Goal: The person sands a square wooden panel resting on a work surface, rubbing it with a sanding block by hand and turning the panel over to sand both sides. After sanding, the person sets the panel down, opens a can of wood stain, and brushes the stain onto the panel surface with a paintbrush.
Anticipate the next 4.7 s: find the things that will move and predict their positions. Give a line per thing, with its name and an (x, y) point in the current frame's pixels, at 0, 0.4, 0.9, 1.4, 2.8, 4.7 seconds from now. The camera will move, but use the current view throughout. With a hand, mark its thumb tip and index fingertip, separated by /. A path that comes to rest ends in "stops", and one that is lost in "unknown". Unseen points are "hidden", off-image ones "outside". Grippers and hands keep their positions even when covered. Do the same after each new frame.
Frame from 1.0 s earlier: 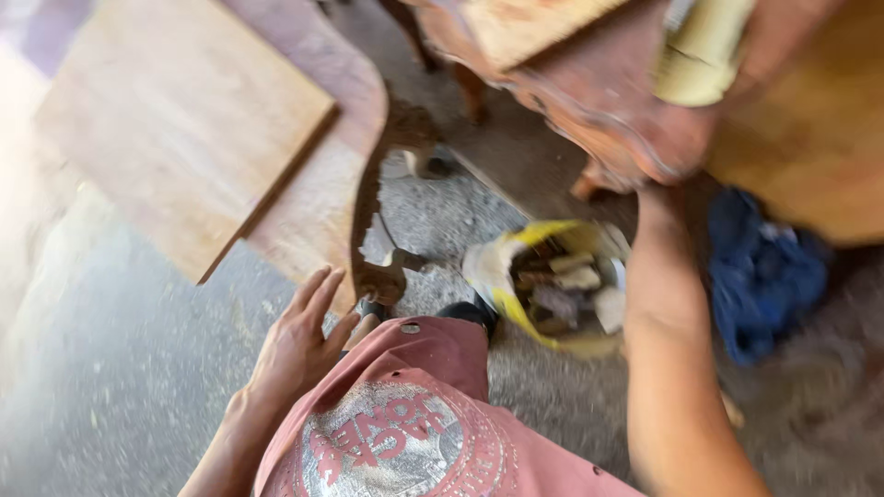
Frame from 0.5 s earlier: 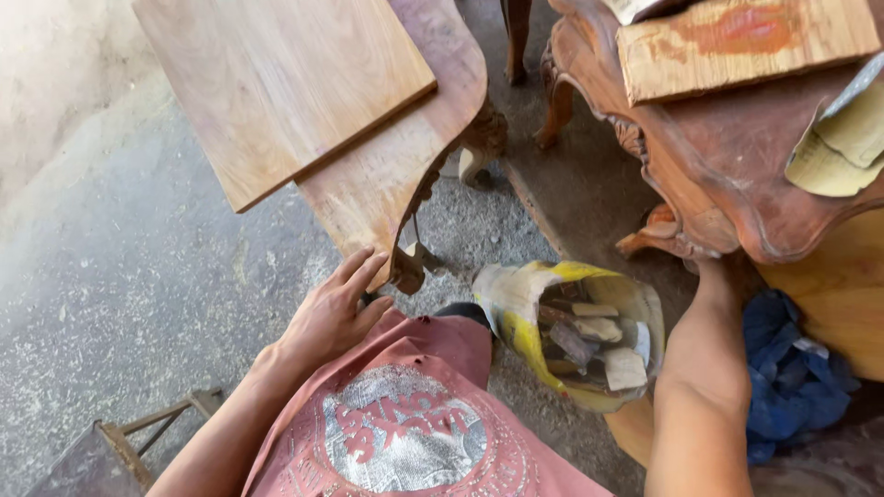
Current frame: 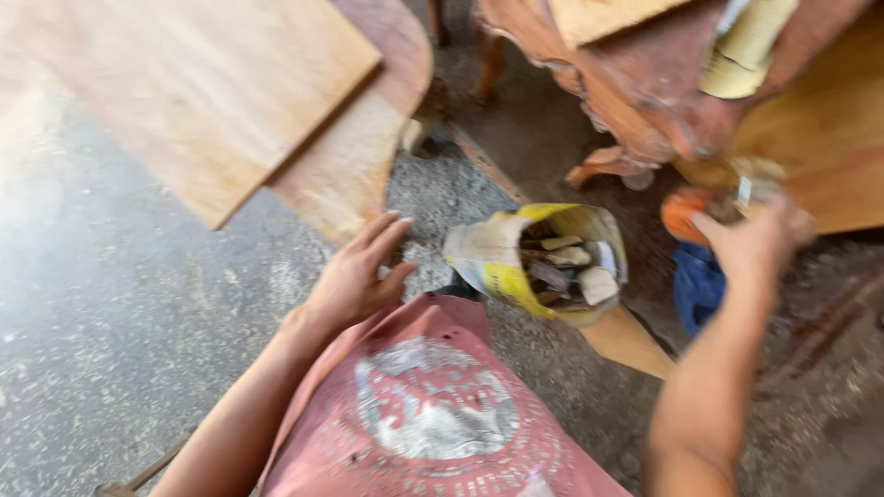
orange wood stain can: (695, 215) (654, 270) (253, 96) outside outside outside
paintbrush with yellow and black handle: (760, 196) (730, 248) (283, 35) outside (260, 80) (311, 196)
round metal can lid: hidden (698, 264) (289, 80) outside outside hidden
left hand: (410, 267)/(406, 219) (263, 260)/(246, 209) (54, 270)/(30, 239) outside outside unknown
right hand: (698, 224)/(770, 200) (654, 273)/(723, 264) (285, 123)/(293, 8) outside (241, 104)/(265, 103) (305, 222)/(322, 219)

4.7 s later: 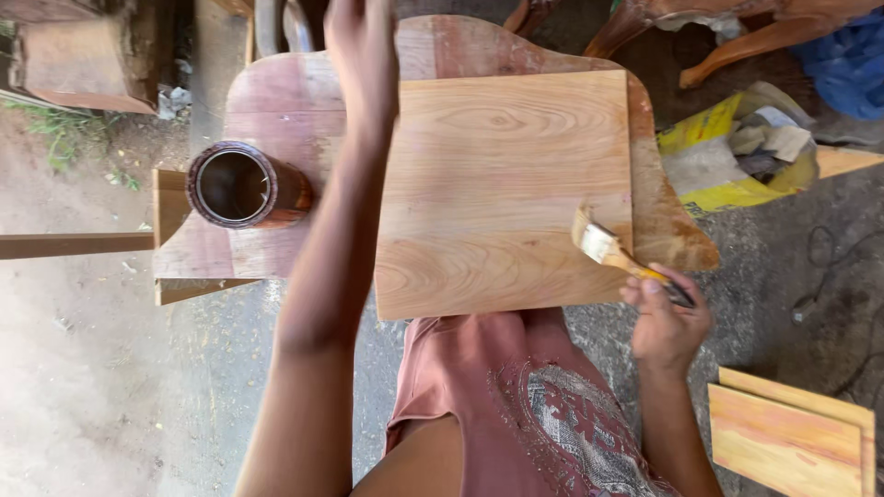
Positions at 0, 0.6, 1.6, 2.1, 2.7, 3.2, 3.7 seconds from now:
orange wood stain can: (249, 188) (248, 185) (321, 234) (308, 202) (303, 200) (300, 203) (294, 203)
paintbrush with yellow and black handle: (624, 260) (474, 192) (426, 216) (500, 214) (461, 177) (425, 223) (409, 190)
right hand: (649, 280)/(658, 268) (500, 176)/(498, 178) (441, 215)/(443, 209) (506, 210)/(510, 206) (449, 177)/(451, 169) (422, 229)/(414, 225) (404, 199)/(396, 194)

